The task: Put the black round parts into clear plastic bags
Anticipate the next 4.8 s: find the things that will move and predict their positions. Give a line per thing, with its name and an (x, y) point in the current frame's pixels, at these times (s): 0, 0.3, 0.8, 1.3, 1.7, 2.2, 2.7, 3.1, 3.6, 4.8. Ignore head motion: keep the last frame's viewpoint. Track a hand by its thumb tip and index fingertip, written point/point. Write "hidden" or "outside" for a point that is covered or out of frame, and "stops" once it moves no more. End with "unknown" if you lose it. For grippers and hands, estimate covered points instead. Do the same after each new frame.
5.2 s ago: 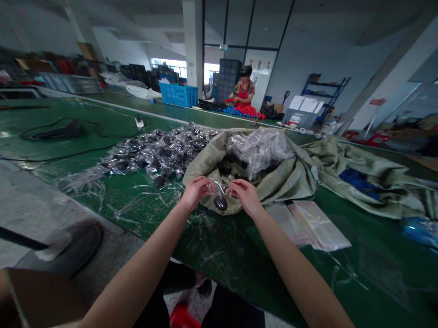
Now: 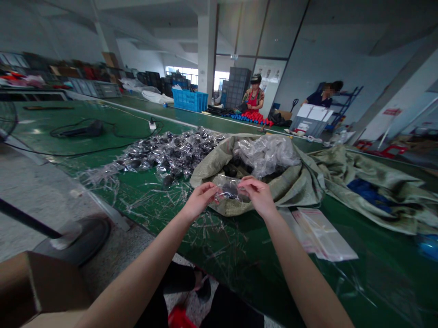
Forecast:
left hand: (220, 187)/(218, 192) (219, 185)/(218, 190) (224, 191)/(226, 186) (220, 191)/(221, 183) (218, 191)/(219, 184) (219, 192)/(220, 185) (220, 192)/(221, 186) (225, 195)/(226, 188) (225, 185)/(224, 187) (236, 188)/(234, 184)
right hand: (242, 183)/(240, 187) (241, 184)/(239, 189) (242, 184)/(240, 181) (235, 189)/(234, 192) (236, 189)/(237, 189) (241, 184)/(234, 189) (234, 190)/(233, 191) (233, 191)/(238, 181) (239, 185)/(237, 185) (288, 234)/(286, 236)

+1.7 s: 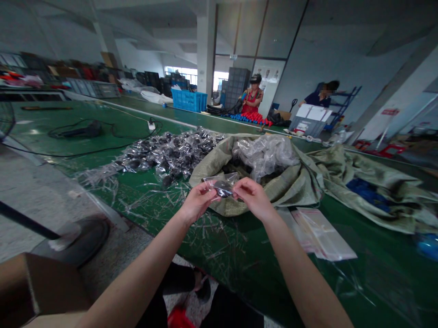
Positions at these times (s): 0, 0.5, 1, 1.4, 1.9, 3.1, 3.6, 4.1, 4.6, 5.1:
clear plastic bag: hidden hidden hidden hidden hidden (285, 223) (283, 221) (252, 226) (230, 217) (229, 213)
left hand: (217, 191)/(218, 184) (218, 192)/(219, 185) (218, 193)/(220, 186) (224, 195)/(225, 189) (224, 185)/(223, 187) (235, 188)/(233, 184) (247, 201)/(247, 202) (243, 212)/(241, 221) (235, 217)/(230, 211) (232, 216)/(228, 212)
right hand: (235, 190)/(236, 190) (240, 184)/(233, 189) (233, 190)/(231, 191) (232, 191)/(237, 181) (238, 185)/(236, 185) (287, 234)/(285, 236) (289, 216)/(299, 222) (269, 224)/(277, 211) (238, 218)/(237, 220) (233, 212)/(230, 214)

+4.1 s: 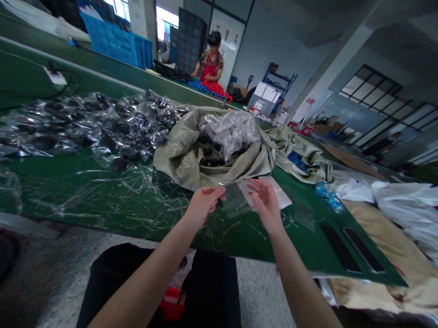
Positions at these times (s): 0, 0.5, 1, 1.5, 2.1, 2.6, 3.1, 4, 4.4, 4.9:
clear plastic bag: (235, 199) (215, 194) (212, 191) (212, 181) (184, 168) (168, 169) (184, 167) (193, 175) (206, 175) (220, 167)
black round part: hidden hidden hidden hidden hidden (208, 151) (217, 175) (214, 180) (216, 172) (223, 163)
left hand: (227, 188)/(224, 196) (221, 194)/(212, 189) (215, 193)/(210, 190) (201, 188)/(200, 191) (166, 175)/(163, 179) (164, 176)/(161, 179) (195, 177)/(191, 179) (209, 184)/(208, 184) (209, 175)/(209, 176) (215, 167)/(214, 169)
right hand: (251, 195)/(254, 183) (223, 194)/(222, 196) (218, 189)/(213, 192) (225, 191)/(226, 199) (202, 174)/(204, 182) (204, 157)/(207, 149) (221, 177)/(211, 178) (216, 188)/(216, 176) (217, 179)/(216, 168) (229, 159)/(224, 159)

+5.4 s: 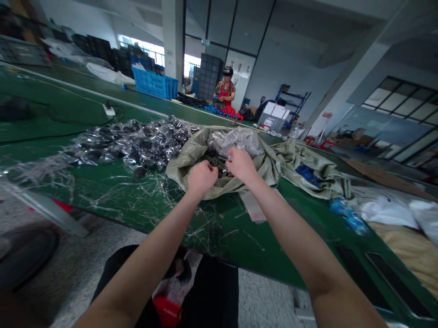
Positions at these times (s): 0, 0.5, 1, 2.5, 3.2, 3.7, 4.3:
clear plastic bag: (220, 167) (220, 173) (218, 170) (214, 187) (210, 189) (216, 189) (216, 190)
black round part: (220, 170) (219, 176) (217, 176) (213, 193) (210, 193) (214, 194) (215, 195)
left hand: (213, 169)/(211, 170) (213, 168)/(212, 170) (211, 167)/(211, 170) (211, 186)/(212, 185) (210, 183)/(211, 186) stops
right hand: (230, 162)/(226, 155) (221, 164)/(222, 166) (222, 161)/(222, 164) (215, 174)/(217, 175) (218, 184)/(219, 185) (227, 185)/(227, 187) (228, 186)/(228, 185)

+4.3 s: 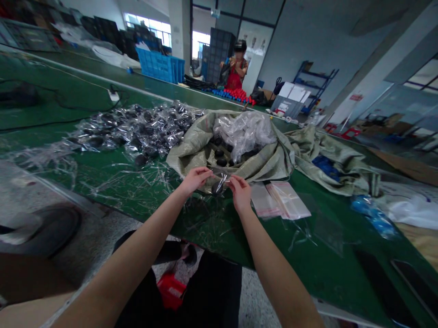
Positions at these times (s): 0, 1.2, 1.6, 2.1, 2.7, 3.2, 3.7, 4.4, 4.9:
clear plastic bag: (219, 182) (227, 187) (228, 185) (227, 188) (223, 186) (221, 185) (220, 183) (222, 182) (224, 184)
left hand: (214, 171)/(213, 177) (231, 179)/(230, 176) (231, 175)/(235, 172) (230, 179)/(232, 177) (231, 177)/(228, 178) (209, 152)/(215, 155) (208, 178)/(207, 176) (216, 176)/(214, 179) (218, 180)/(219, 172)

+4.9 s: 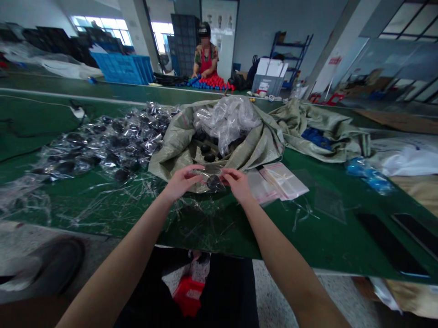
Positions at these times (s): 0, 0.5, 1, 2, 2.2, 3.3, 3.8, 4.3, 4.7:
left hand: (204, 178)/(205, 170) (202, 175)/(204, 172) (205, 176)/(199, 174) (208, 180)/(204, 184) (211, 181)/(204, 186) (205, 183)/(206, 176) (206, 183)/(208, 177) (213, 184)/(212, 189) (212, 185)/(210, 193)
right hand: (224, 174)/(222, 171) (225, 174)/(222, 171) (226, 174)/(221, 173) (230, 173)/(222, 174) (230, 173)/(222, 175) (221, 176)/(222, 178) stops

